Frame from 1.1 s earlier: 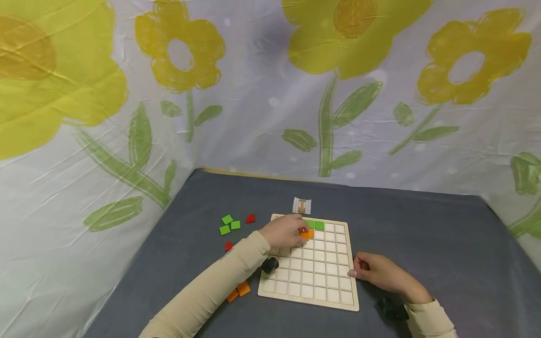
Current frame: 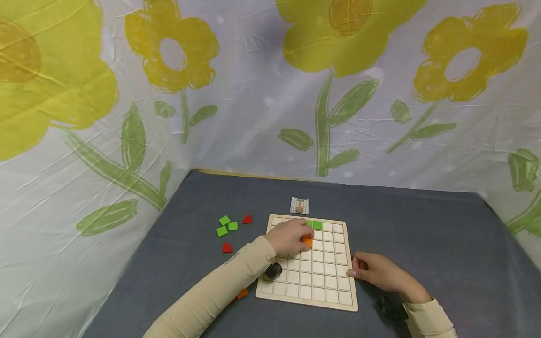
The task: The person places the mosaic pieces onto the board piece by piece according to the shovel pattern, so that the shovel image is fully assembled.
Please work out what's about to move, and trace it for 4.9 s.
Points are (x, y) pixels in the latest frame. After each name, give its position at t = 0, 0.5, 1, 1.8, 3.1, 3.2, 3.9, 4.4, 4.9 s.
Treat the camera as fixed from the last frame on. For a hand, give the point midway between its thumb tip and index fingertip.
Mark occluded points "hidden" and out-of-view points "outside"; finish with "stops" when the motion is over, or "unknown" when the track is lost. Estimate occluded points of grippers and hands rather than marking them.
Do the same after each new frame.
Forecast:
orange square tile: (206, 292) (206, 292) (206, 292) (206, 292) (205, 293) (204, 294) (201, 291) (205, 284) (241, 258)
left hand: (304, 243) (304, 244) (303, 243) (239, 261) (211, 291) (211, 291) (203, 288) (206, 284) (240, 259)

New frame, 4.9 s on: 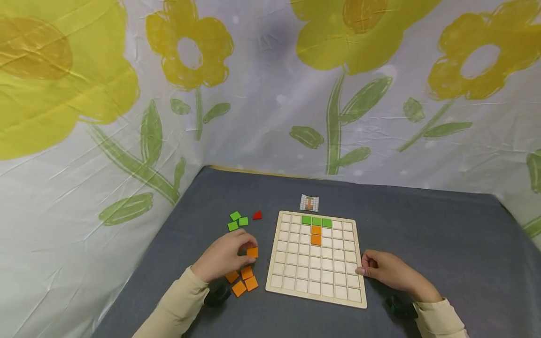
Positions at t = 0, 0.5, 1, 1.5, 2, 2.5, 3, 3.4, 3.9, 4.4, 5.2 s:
orange square tile: (252, 253) (292, 237) (309, 239) (315, 250) stops
orange square tile: (232, 276) (232, 276) (232, 276) (232, 276) (232, 276) (232, 276) (232, 276) (232, 276) (233, 273) (230, 272) (231, 262)
left hand: (251, 253) (288, 239) (305, 241) (311, 250) (313, 251) (311, 250) (279, 248) (248, 253) (234, 271) (231, 273) (232, 263)

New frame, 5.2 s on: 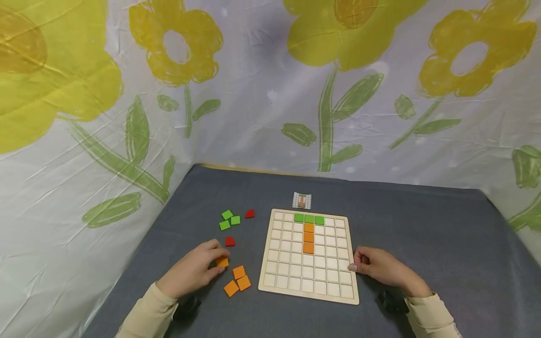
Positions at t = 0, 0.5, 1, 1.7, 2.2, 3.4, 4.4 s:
orange square tile: (222, 262) (245, 253) (279, 246) (295, 255) (298, 257) stops
left hand: (224, 263) (245, 253) (277, 247) (293, 255) (294, 258) (247, 264) (228, 288)

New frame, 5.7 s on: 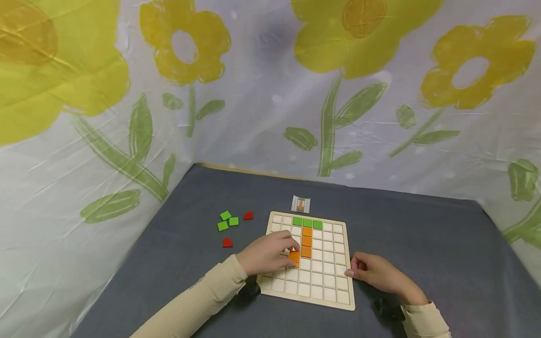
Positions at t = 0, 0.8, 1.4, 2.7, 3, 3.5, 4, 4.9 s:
orange square tile: (293, 256) (305, 262) stops
orange square tile: (237, 273) (237, 273) (237, 273) (237, 273) (237, 275) (236, 273) (240, 264) (283, 246)
left hand: (290, 257) (302, 262) (302, 264) (237, 277) (232, 275) (233, 273) (238, 264) (281, 247)

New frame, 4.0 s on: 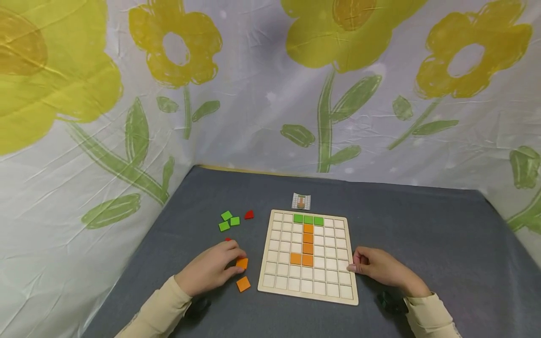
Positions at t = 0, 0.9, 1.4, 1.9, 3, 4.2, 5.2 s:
orange square tile: (242, 263) (284, 244) (308, 242) (320, 259) stops
left hand: (240, 263) (281, 245) (305, 243) (315, 259) (317, 261) (240, 280) (241, 280)
right hand: (344, 265) (345, 265) (344, 264) (344, 264) (344, 264) (341, 255) (340, 250)

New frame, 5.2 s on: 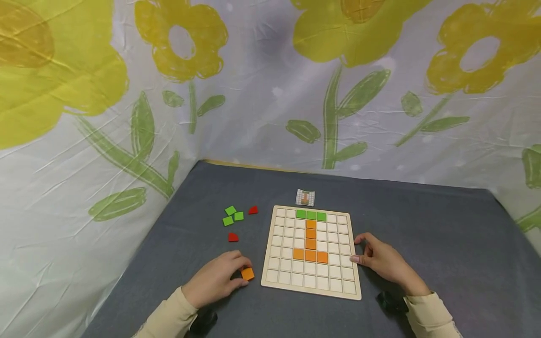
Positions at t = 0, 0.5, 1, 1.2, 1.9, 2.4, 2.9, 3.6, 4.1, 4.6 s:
orange square tile: (248, 273) (264, 264) (293, 259) (303, 261) (310, 267) stops
left hand: (245, 275) (261, 264) (290, 259) (299, 261) (306, 266) (307, 266) (294, 254) (224, 220) stops

